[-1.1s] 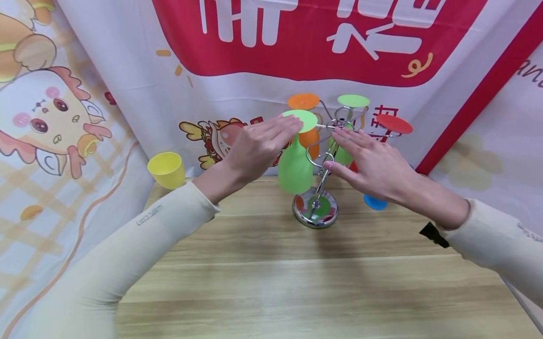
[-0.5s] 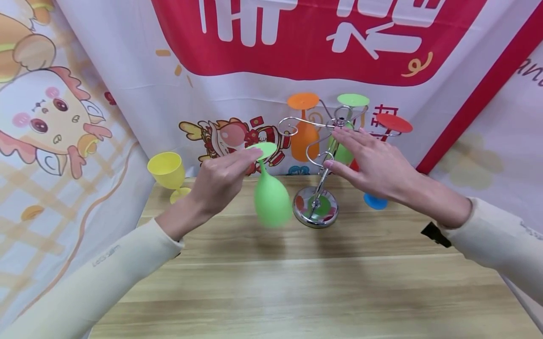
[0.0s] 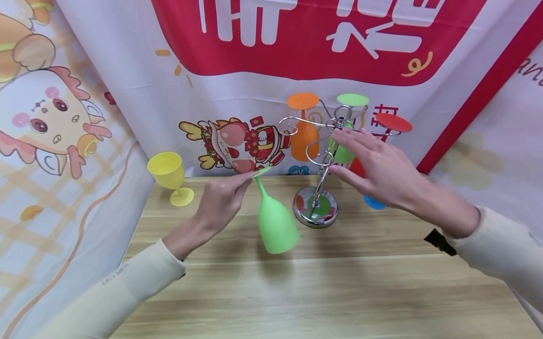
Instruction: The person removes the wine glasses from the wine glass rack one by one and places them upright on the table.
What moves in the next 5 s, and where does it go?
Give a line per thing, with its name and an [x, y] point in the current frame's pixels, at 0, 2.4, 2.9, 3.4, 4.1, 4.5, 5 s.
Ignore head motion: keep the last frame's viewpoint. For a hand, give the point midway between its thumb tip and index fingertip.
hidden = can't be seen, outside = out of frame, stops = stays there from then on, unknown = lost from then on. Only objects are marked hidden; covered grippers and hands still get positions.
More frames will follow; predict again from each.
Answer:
green plastic wine glass: [275, 217] hidden [351, 231] [379, 226] [427, 202] [443, 192] [441, 189]
left hand: [252, 178] [296, 224] [278, 184] [292, 149] [328, 145] [335, 147] [335, 148]

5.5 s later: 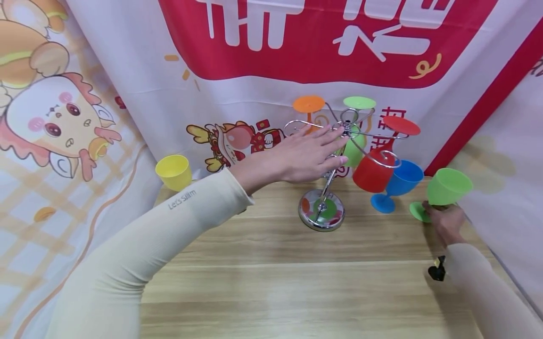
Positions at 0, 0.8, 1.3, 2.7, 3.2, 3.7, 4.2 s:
right hand: [422, 202] [441, 204] [466, 185] [401, 138] [399, 138] stops

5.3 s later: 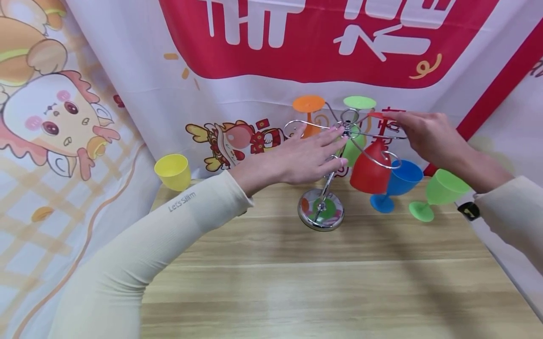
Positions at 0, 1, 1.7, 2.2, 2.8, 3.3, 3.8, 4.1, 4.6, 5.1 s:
red plastic wine glass: [372, 165] [397, 181] [393, 213] [370, 243] [332, 245] [326, 241] [311, 235] [292, 223] [266, 203] [246, 187]
left hand: [343, 153] [343, 151] [346, 189] [319, 217] [327, 246] [318, 248] [305, 241] [288, 231] [264, 215] [245, 200]
right hand: [385, 127] [419, 144] [419, 178] [387, 210] [340, 240] [321, 244] [316, 247] [325, 233] [348, 210] [372, 163]

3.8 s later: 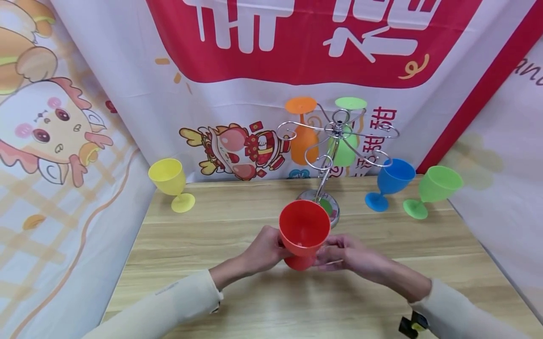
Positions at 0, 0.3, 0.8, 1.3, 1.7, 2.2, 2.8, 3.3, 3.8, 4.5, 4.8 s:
red plastic wine glass: [303, 234] [284, 224] [258, 204] [239, 189] [232, 183] [227, 180] [221, 178] [220, 178] [230, 194] stops
left hand: [300, 241] [283, 232] [259, 216] [240, 203] [232, 197] [227, 194] [221, 192] [217, 191] [213, 199] [238, 183] [243, 142]
right hand: [311, 247] [319, 233] [340, 210] [362, 162] [368, 135] [356, 129] [349, 133] [346, 138] unknown

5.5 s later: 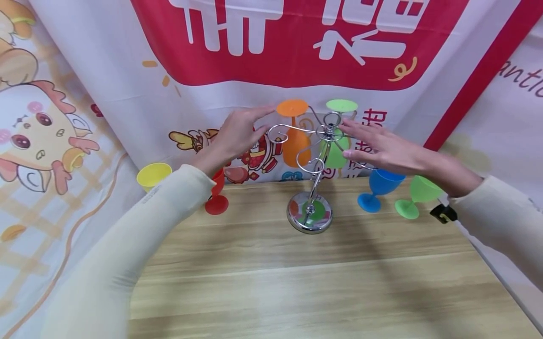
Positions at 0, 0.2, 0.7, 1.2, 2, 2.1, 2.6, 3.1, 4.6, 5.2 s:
orange plastic wine glass: [296, 142] [296, 142] [296, 142] [295, 144] [297, 142] [299, 142] [302, 144] [296, 146] [276, 213] [295, 233]
left hand: [271, 118] [278, 117] [286, 113] [289, 111] [296, 108] [297, 108] [301, 110] [291, 112] [248, 176] [259, 208]

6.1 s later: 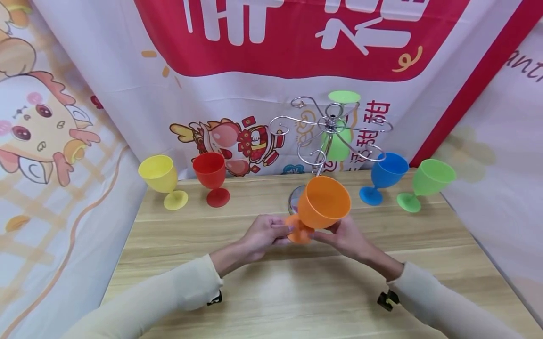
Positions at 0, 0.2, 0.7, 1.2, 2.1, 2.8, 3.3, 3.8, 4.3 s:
orange plastic wine glass: [320, 208] [322, 210] [324, 215] [327, 217] [366, 211] [379, 204] [388, 203] stops
left hand: [292, 224] [294, 229] [297, 234] [289, 230] [268, 167] [315, 111] [333, 109] stops
right hand: [304, 221] [301, 223] [302, 224] [307, 227] [347, 221] [360, 216] [369, 214] [372, 213] [376, 213]

